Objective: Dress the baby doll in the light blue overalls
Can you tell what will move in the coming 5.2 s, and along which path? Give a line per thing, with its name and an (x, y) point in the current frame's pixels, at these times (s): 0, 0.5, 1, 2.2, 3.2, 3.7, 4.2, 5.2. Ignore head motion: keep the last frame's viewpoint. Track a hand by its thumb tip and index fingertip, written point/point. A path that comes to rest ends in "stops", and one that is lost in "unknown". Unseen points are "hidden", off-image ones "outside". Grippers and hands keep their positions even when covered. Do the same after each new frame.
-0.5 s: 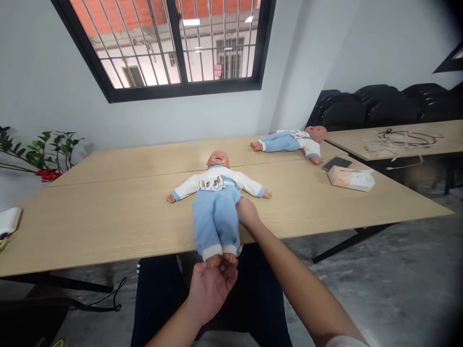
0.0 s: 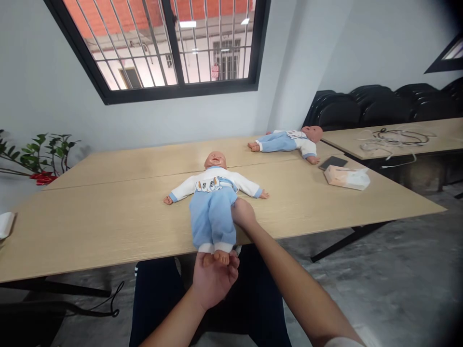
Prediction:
baby doll in white shirt: (214, 192) (215, 192) (213, 194) (210, 195) (206, 184) (208, 183) stops
light blue overalls: (213, 211) (214, 211) (212, 214) (208, 212) hidden hidden (209, 201) (215, 199)
left hand: (210, 246)/(222, 250) (215, 243)/(221, 252) (208, 253)/(224, 255) (198, 253)/(218, 253) (187, 226)/(209, 224) (191, 231)/(214, 231) (202, 235)/(220, 237) (208, 239)/(228, 254)
right hand: (230, 204)/(231, 206) (230, 204)/(230, 205) (234, 193)/(231, 195) (230, 218)/(224, 217) unknown

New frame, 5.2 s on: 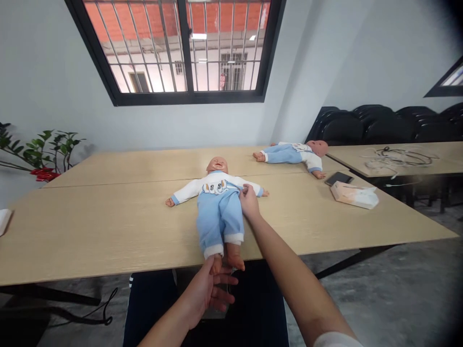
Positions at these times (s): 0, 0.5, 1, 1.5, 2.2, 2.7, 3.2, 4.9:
light blue overalls: (219, 209) (219, 210) (220, 209) (220, 217) stops
left hand: (213, 252)/(233, 270) (207, 257)/(209, 272) (196, 194)/(197, 195) (203, 196)/(200, 199) (198, 198)/(198, 196) (193, 191)/(196, 193) (191, 193)/(195, 195) (193, 192)/(195, 191)
right hand: (240, 190)/(241, 186) (235, 239)/(238, 242) (236, 243)/(235, 245) (209, 185)/(208, 187) (208, 213)/(203, 204) (199, 207)/(201, 203) (201, 196)/(204, 198) (177, 192)/(172, 188)

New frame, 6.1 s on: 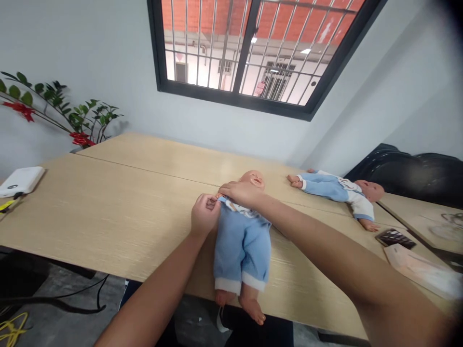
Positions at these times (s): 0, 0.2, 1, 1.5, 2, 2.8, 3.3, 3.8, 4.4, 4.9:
left hand: (217, 201)/(215, 201) (214, 199)/(212, 198) (213, 196)/(213, 196) (213, 194)/(211, 195) (214, 202)/(215, 199) (220, 203)/(213, 218) (220, 205)/(213, 212) (199, 206)/(192, 219) (195, 199)/(192, 212) (196, 199)/(190, 214)
right hand: (227, 197)/(221, 196) (228, 196)/(223, 195) (217, 192)/(224, 201) (218, 195)/(222, 198) (220, 196)/(222, 199) (211, 196)/(217, 198) (224, 185)/(227, 188) (233, 186)/(235, 189) (232, 186)/(234, 191) unknown

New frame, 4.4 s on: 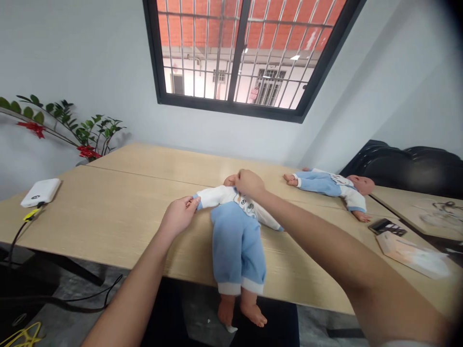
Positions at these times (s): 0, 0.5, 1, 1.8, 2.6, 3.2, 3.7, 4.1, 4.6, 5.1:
baby doll in white shirt: (237, 209) (240, 209) (240, 210) (226, 207) (229, 208) (233, 210) stops
light blue overalls: (237, 233) (240, 237) (244, 241) (219, 228) (221, 229) (228, 233) stops
left hand: (199, 198)/(197, 211) (200, 198)/(195, 212) (194, 200)/(191, 211) (192, 198)/(188, 202) (242, 215)/(245, 212) (251, 210)/(254, 210) (249, 215)/(248, 215) (244, 215)/(243, 216) (253, 210)/(253, 209) (249, 214)/(250, 214)

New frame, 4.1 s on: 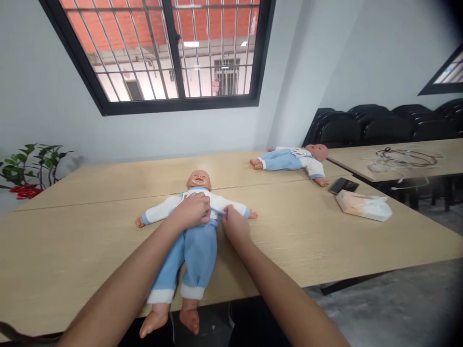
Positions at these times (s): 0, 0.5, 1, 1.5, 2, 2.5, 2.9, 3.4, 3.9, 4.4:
baby doll in white shirt: (194, 213) (196, 213) (197, 214) (193, 215) (195, 213) (197, 213) (198, 215) (201, 217) (208, 222) (203, 222)
light blue overalls: (192, 240) (194, 241) (194, 242) (191, 243) (192, 242) (194, 243) (197, 245) (196, 251) (195, 262) (189, 254)
left hand: (207, 214)/(207, 216) (215, 207)/(216, 205) (213, 211)/(214, 211) (212, 209)/(214, 207) (208, 202)/(211, 201) (212, 207)/(209, 205) (210, 213)/(212, 206) (210, 228)/(217, 223) (204, 243)/(212, 230) (190, 215)/(188, 206)
right hand: (226, 216)/(225, 211) (221, 209)/(222, 208) (242, 221)/(249, 214) (237, 197)/(243, 186) (215, 212)/(206, 203) (217, 207)/(214, 209) (225, 202)/(224, 208) (226, 201)/(224, 206) (226, 200)/(220, 200) (216, 219)/(214, 215)

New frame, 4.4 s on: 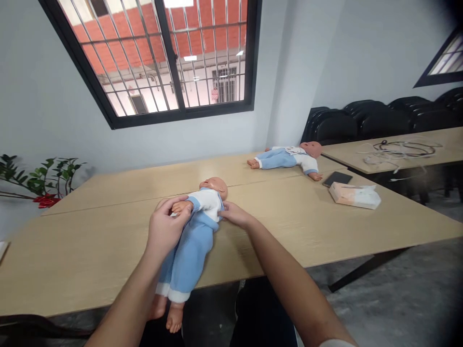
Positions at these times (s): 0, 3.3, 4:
baby doll in white shirt: (203, 214) (221, 203) (220, 198)
light blue overalls: (192, 245) (226, 224) (225, 220)
left hand: (190, 205)/(188, 198) (201, 197)/(207, 190) (201, 192)/(202, 189)
right hand: (215, 212)/(214, 210) (201, 199)/(200, 200) (238, 187)/(239, 184)

